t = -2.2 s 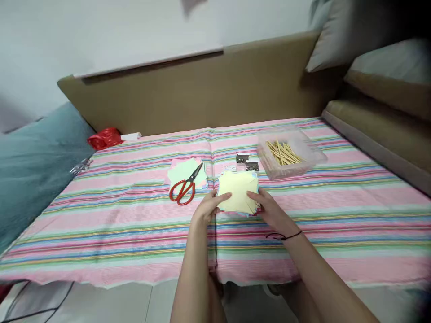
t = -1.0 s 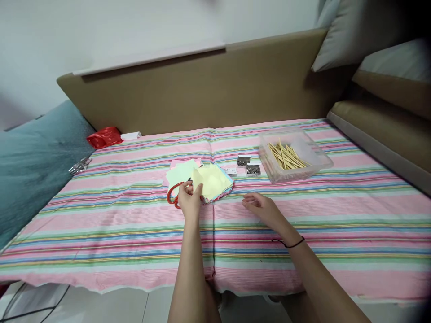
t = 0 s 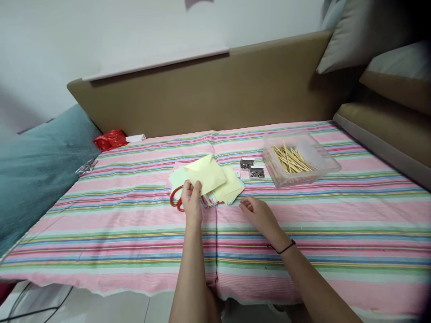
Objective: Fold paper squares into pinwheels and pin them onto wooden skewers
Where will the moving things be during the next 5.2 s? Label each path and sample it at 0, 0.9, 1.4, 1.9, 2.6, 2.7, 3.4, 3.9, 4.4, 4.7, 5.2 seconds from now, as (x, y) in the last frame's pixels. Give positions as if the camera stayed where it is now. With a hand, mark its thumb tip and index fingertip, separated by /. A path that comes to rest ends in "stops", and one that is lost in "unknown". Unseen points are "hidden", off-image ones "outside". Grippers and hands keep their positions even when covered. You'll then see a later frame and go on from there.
stack of colored paper squares: (228, 187) (228, 187) (211, 190) (212, 191) (210, 192) (214, 191) (209, 215) (209, 209) stops
yellow paper square with slits: (205, 175) (212, 184) (199, 184) (198, 185) (186, 182) (180, 181) (207, 183) (208, 195) stops
clear plastic box of wooden skewers: (298, 159) (298, 159) (298, 159) (298, 159) (298, 159) (298, 159) (298, 159) (291, 160) (295, 122) (230, 131) (222, 144)
left hand: (198, 182)/(198, 183) (203, 189)/(204, 192) (192, 188)/(195, 189) (191, 188)/(193, 190) (182, 185)/(183, 188) (173, 186)/(176, 186) (197, 187)/(201, 184) (200, 192)/(200, 191) (201, 199)/(199, 198) (201, 199)/(202, 198) (200, 198)/(203, 197)
right hand: (241, 204)/(240, 207) (237, 184)/(234, 187) (219, 182)/(220, 182) (213, 182)/(214, 186) (217, 187)/(217, 187) (223, 186)/(222, 187) (215, 202)/(219, 200) (300, 180)/(295, 173) (291, 140)/(295, 144) (235, 140)/(237, 141) (217, 155)/(217, 156)

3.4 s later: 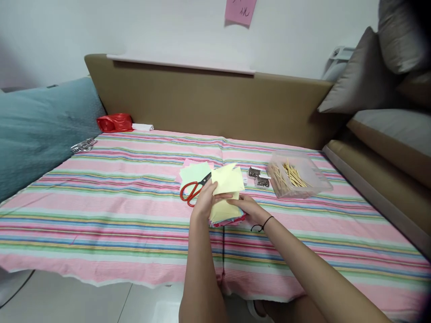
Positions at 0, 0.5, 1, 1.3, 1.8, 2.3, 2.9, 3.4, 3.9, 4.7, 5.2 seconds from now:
yellow paper square with slits: (228, 180) (223, 192) (225, 195) (225, 195) (223, 194) (224, 194) (227, 194) (275, 196) (276, 198) (270, 195) (269, 194)
clear plastic box of wooden skewers: (296, 176) (292, 175) (302, 144) (246, 140) (234, 150) (237, 160) (238, 166) (245, 163) stops
left hand: (218, 182)/(220, 180) (217, 188)/(215, 187) (218, 195)/(216, 194) (218, 195)/(218, 194) (216, 194)/(219, 193) (217, 193)/(217, 193) (221, 191)/(218, 193) (270, 199)/(266, 202) (272, 195)/(266, 190) (267, 195)/(259, 191) (271, 194)/(256, 188)
right hand: (228, 200)/(230, 199) (303, 193)/(299, 186) (301, 157)/(304, 161) (254, 148)/(255, 149) (233, 158)/(232, 159) (229, 171)/(230, 167) (241, 176)/(235, 173) (300, 195)/(275, 197) (290, 204)/(287, 202) (293, 199)/(286, 200) (296, 201)/(296, 195)

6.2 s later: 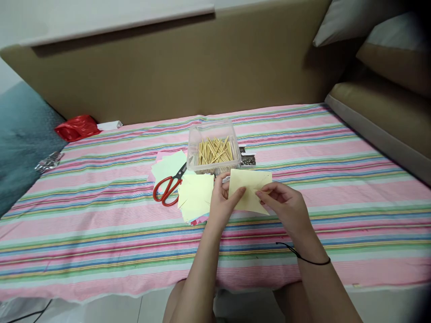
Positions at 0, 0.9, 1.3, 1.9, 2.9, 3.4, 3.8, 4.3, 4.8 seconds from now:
yellow paper square with slits: (249, 190) (248, 194) (243, 189) (248, 194) (250, 206) (247, 206) (246, 200) (246, 203) (247, 191)
left hand: (248, 187)/(234, 175) (252, 194)/(239, 178) (244, 190)/(230, 179) (252, 192)/(237, 178) (232, 186)/(231, 177) (239, 194)/(234, 180) (236, 191)/(230, 181) (236, 191)/(232, 183) (245, 191)/(237, 176)
right hand: (257, 192)/(261, 194) (255, 196)/(260, 198) (256, 191)/(263, 174) (255, 191)/(267, 174) (255, 200)/(259, 183) (253, 197)/(256, 183) (262, 189)/(261, 184) (256, 197)/(254, 189) (265, 187)/(266, 182)

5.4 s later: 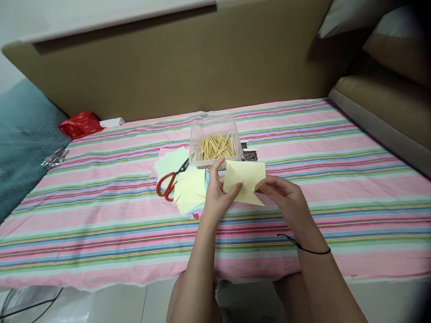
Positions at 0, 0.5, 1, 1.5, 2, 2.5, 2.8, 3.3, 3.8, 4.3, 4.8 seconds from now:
yellow paper square with slits: (245, 182) (249, 186) (250, 187) (246, 182) (247, 186) (249, 210) (251, 208) (252, 208) stops
left hand: (244, 183)/(224, 160) (250, 186)/(231, 163) (251, 187)/(232, 165) (245, 182)/(226, 167) (235, 174)/(225, 166) (241, 179)/(238, 174) (249, 190)/(244, 179) (256, 200)/(250, 183) (255, 203)/(250, 191) (255, 198)/(250, 194) (254, 198)/(248, 194)
right hand: (260, 186)/(260, 186) (254, 188)/(260, 190) (253, 189)/(261, 192) (252, 184)/(263, 169) (252, 186)/(262, 172) (252, 207)/(250, 186) (253, 205)/(253, 185) (252, 204)/(254, 185) (254, 200)/(258, 183) stops

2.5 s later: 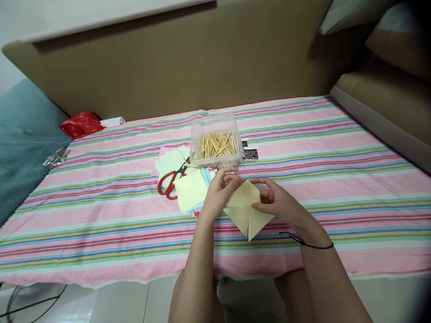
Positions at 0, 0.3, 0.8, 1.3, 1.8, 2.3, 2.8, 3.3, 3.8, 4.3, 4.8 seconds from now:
yellow paper square with slits: (249, 208) (251, 206) (252, 206) (254, 203) (253, 203) (253, 203) (252, 202) (252, 203) (253, 202) (252, 202) (255, 200)
left hand: (241, 177)/(239, 172) (249, 188)/(245, 177) (257, 198)/(251, 181) (255, 201)/(251, 189) (256, 196)/(251, 192) (254, 196)/(249, 193) (254, 195)/(247, 192) (253, 195)/(247, 191) (253, 195)/(247, 191) (253, 195)/(247, 192) (253, 187)/(246, 182)
right hand: (252, 205)/(251, 184) (253, 203)/(253, 183) (252, 202)/(254, 183) (254, 198)/(258, 181) (253, 198)/(256, 181) (253, 197)/(255, 181) (252, 198)/(255, 181) (252, 197)/(254, 180) (252, 198)/(254, 181) (252, 198)/(254, 182) (256, 195)/(259, 181)

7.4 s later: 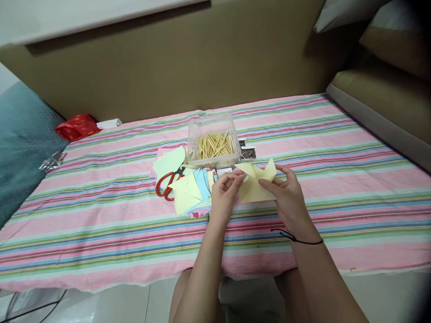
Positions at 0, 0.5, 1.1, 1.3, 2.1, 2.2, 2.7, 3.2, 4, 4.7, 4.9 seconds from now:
left hand: (245, 176)/(241, 180) (253, 182)/(243, 178) (249, 179)/(233, 179) (248, 178)/(236, 180) (251, 183)/(249, 180) (251, 183)/(250, 180) (251, 182)/(235, 179) (253, 183)/(236, 179) (249, 181)/(231, 181) stops
right hand: (260, 178)/(274, 166) (259, 178)/(272, 166) (254, 183)/(266, 167) (256, 180)/(268, 166) (258, 179)/(271, 166) (258, 179)/(271, 166) (254, 182)/(269, 165) (253, 183)/(267, 165) (254, 182)/(263, 166) (253, 181)/(268, 164) (253, 181)/(269, 165)

